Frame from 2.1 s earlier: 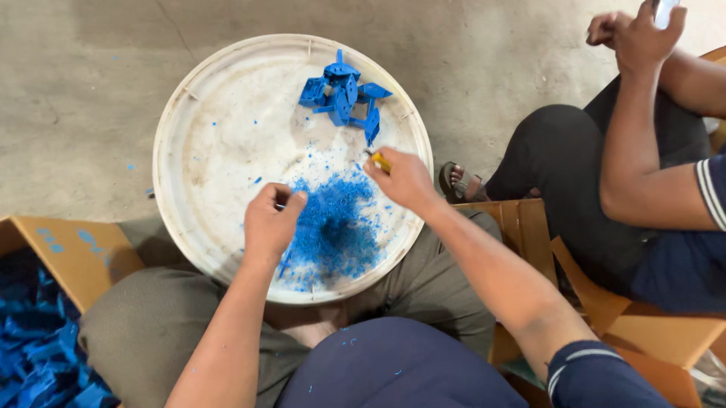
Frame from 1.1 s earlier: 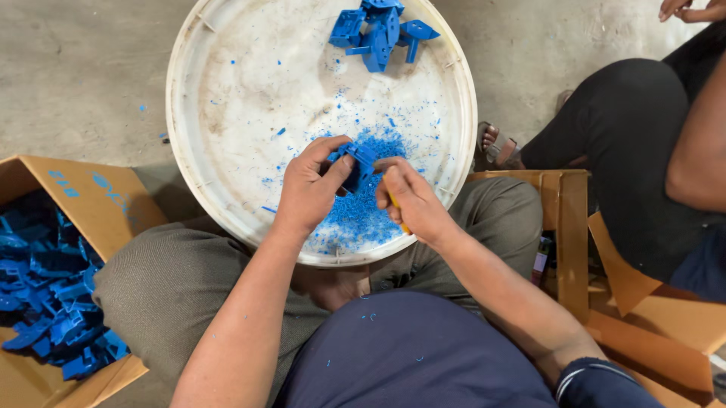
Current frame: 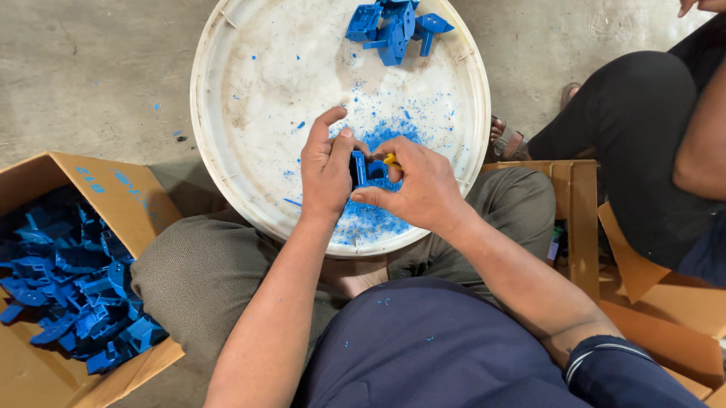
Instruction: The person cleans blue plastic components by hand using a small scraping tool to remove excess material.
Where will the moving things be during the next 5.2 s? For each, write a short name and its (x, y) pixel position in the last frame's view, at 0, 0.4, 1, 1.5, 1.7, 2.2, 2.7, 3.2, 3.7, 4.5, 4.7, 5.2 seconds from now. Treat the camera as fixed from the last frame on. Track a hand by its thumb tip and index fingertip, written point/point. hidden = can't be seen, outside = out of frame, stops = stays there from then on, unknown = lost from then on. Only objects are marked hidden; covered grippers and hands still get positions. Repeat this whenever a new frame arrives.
yellow-handled scraping knife: (390, 161) (384, 168) (383, 170) (380, 179) (381, 180) (379, 179) (376, 193) (376, 192) (377, 193) (398, 156) (395, 154) (388, 157)
left hand: (347, 130)/(348, 112) (356, 144)/(344, 112) (358, 145)/(348, 117) (360, 147)/(352, 122) (358, 149)/(351, 124) (358, 148)/(351, 125) (357, 148)/(351, 126) (355, 148)/(348, 127) (354, 147)/(348, 127) (354, 123)/(355, 152) (353, 121)/(357, 147) (353, 126)/(359, 147)
right hand: (354, 201)/(379, 155) (349, 214)/(378, 166) (350, 212)/(381, 173) (349, 209)/(385, 181) (350, 208)/(383, 186) (347, 208)/(381, 183) (345, 205)/(382, 198) (345, 204)/(381, 195) (344, 206)/(383, 197) (371, 167)/(386, 154) (359, 188)/(389, 152) (353, 202)/(387, 154)

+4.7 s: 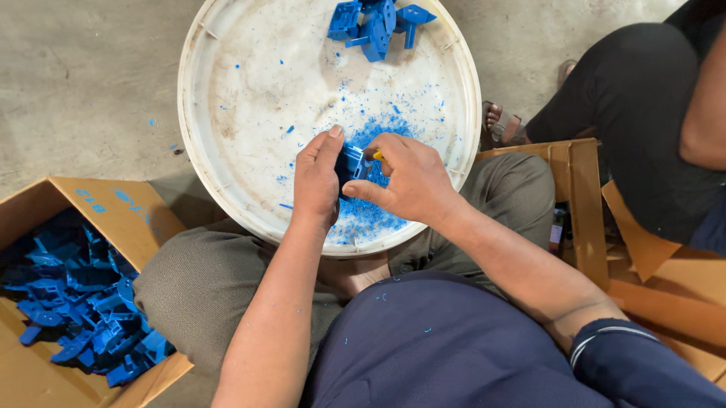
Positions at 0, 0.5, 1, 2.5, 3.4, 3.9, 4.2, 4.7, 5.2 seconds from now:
yellow-handled scraping knife: (379, 156) (372, 160) (369, 172) (371, 179) (366, 170) (366, 170) (364, 179) (363, 189) (364, 191)
left hand: (334, 129)/(342, 153) (336, 133)/(344, 153) (339, 133)/(344, 158) (345, 145)/(338, 149) (339, 136)/(339, 163) (337, 133)/(335, 161) (339, 129)/(339, 157) (332, 127)/(336, 157) (331, 127)/(336, 158)
right hand: (347, 194)/(373, 155) (343, 208)/(371, 157) (338, 206)/(375, 177) (349, 188)/(371, 181) (341, 210)/(367, 172) (340, 216)/(365, 171) (338, 206)/(366, 180) (340, 203)/(366, 189) (337, 204)/(365, 190)

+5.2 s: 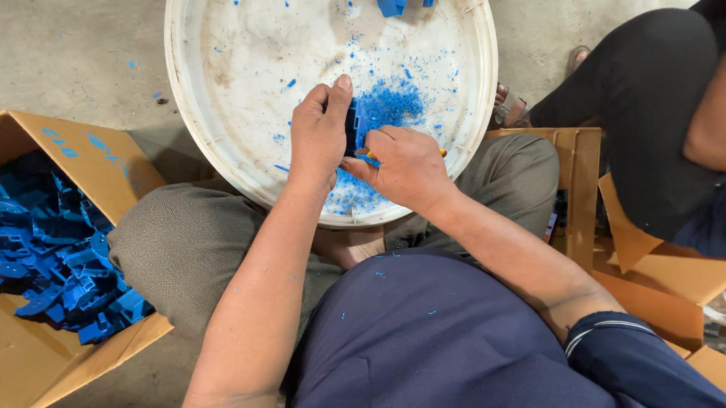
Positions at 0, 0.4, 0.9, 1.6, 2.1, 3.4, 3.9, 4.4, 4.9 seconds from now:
blue plastic component: (352, 129) (353, 130) (349, 122) (354, 124) (355, 124) (316, 124) (286, 117) (342, 135) (350, 133)
yellow-handled scraping knife: (372, 155) (375, 150) (380, 129) (378, 132) (379, 131) (360, 150) (366, 130) (372, 145) (374, 149)
left hand: (344, 79)/(345, 115) (342, 81)/(347, 115) (329, 76)/(337, 102) (343, 80)/(339, 104) (344, 80)/(340, 106) (310, 98)/(311, 88) (272, 111)/(284, 114) (329, 120)/(318, 124) (337, 119)/(324, 121)
right hand: (341, 167)/(373, 155) (341, 168)/(379, 153) (348, 154)/(376, 132) (344, 157)/(383, 140) (345, 156)/(381, 136) (338, 162)/(367, 168) (348, 149)/(353, 141) (343, 161)/(375, 157) (346, 160)/(377, 164)

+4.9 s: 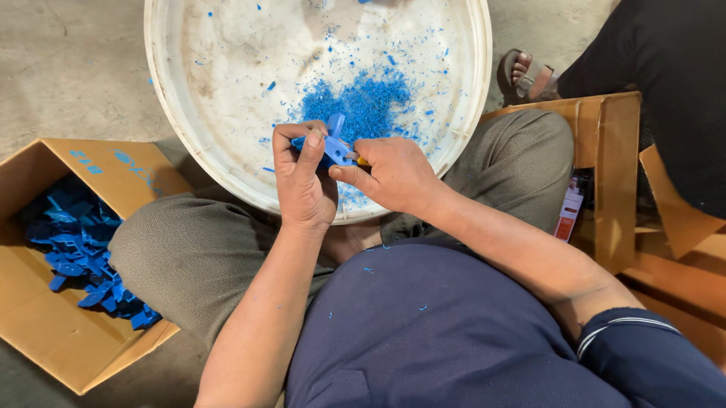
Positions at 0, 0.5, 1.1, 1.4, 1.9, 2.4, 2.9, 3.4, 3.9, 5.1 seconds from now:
blue plastic component: (332, 148) (324, 160) (296, 155) (245, 153) (279, 176) (300, 157) (315, 160) (317, 156) (320, 160) (307, 148)
yellow-handled scraping knife: (362, 160) (367, 176) (404, 128) (392, 151) (367, 159) (409, 155) (387, 175) (370, 181) (383, 181) (427, 153)
thin blue stick: (270, 170) (270, 170) (270, 170) (270, 170) (306, 165) (343, 160) (328, 177) (326, 186) (331, 183) (383, 161)
left hand: (316, 138)/(305, 139) (298, 135)/(304, 140) (264, 131)/(266, 136) (204, 135)/(210, 140) (247, 138)/(258, 141) (271, 123)/(276, 136) (298, 122)/(293, 134) (344, 139)/(318, 146) (305, 117)/(302, 129) (261, 111)/(287, 127)
right hand: (333, 175)/(368, 173) (340, 199)/(364, 181) (381, 140)/(385, 134) (380, 157)/(379, 150) (330, 198)/(334, 197) (387, 172)/(388, 161) (361, 187)/(356, 175) (351, 185)/(358, 182) (357, 183)/(360, 177) (395, 159)/(393, 157)

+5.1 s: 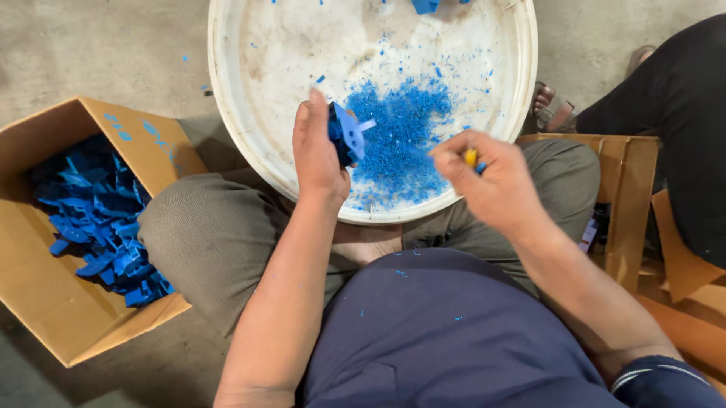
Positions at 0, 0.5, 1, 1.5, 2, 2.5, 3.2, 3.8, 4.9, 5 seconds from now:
blue plastic component: (346, 134) (351, 123) (359, 124) (359, 146) (348, 138) (355, 140) (335, 125) (286, 101) (360, 124) (372, 133)
yellow-handled scraping knife: (470, 158) (433, 186) (440, 174) (434, 161) (428, 169) (421, 169) (386, 159) (365, 158) (419, 159) (414, 160)
thin blue stick: (445, 155) (393, 184) (398, 164) (394, 150) (388, 161) (388, 157) (357, 137) (320, 133) (389, 147) (388, 148)
left hand: (310, 89)/(330, 110) (266, 104)/(329, 97) (334, 103)/(341, 101) (346, 111)/(335, 133) (320, 104)/(332, 113) (323, 107)/(333, 121) (331, 120)/(332, 105) (298, 77)/(303, 79) (374, 128)/(361, 120) (381, 133)/(369, 121)
right hand: (438, 158)/(434, 157) (404, 189)/(404, 184) (408, 172)/(411, 167) (406, 157)/(410, 154) (401, 168)/(404, 163) (396, 165)/(400, 159) (387, 162)/(395, 153) (371, 161)/(366, 144) (399, 157)/(405, 160) (398, 157)/(405, 161)

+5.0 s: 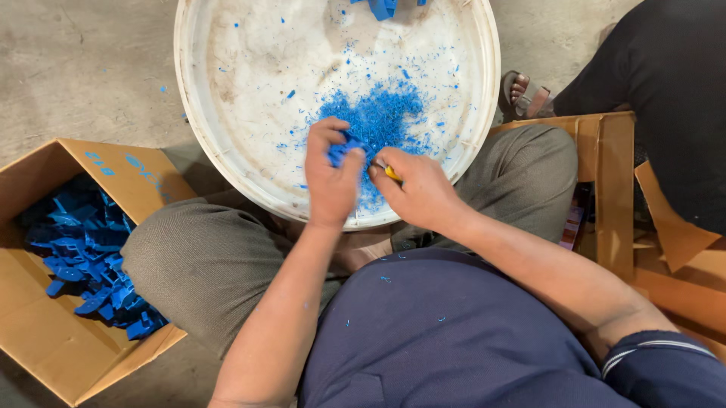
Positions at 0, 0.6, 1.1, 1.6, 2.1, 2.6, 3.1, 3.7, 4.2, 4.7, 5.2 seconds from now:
blue plastic component: (346, 152) (328, 147) (296, 145) (346, 171) (324, 163) (331, 179) (339, 182) (347, 186) (348, 184) (347, 179) (327, 170)
yellow-handled scraping knife: (390, 172) (374, 184) (344, 168) (395, 172) (364, 160) (376, 159) (368, 180) (368, 189) (371, 190) (377, 198) (367, 168)
thin blue stick: (367, 163) (360, 169) (334, 171) (312, 159) (289, 146) (289, 146) (289, 146) (289, 146) (289, 146) (289, 146) hidden
left hand: (355, 151)/(341, 142) (335, 133)/(311, 129) (264, 125)/(259, 109) (327, 134)/(345, 137) (304, 134)/(308, 143) (319, 148)/(315, 148) (340, 152)/(336, 155) (334, 151)/(336, 166) (321, 159)/(328, 164) (319, 158)/(328, 162) (322, 141)/(314, 143)
right hand: (373, 172)/(381, 174) (366, 186)/(368, 173) (350, 188)/(339, 152) (373, 189)/(371, 171) (346, 177)/(347, 155) (370, 170)/(361, 157) (345, 220)/(363, 181) (344, 213)/(371, 190) (349, 209)/(374, 190) (352, 209)/(379, 202) (351, 183)/(359, 173)

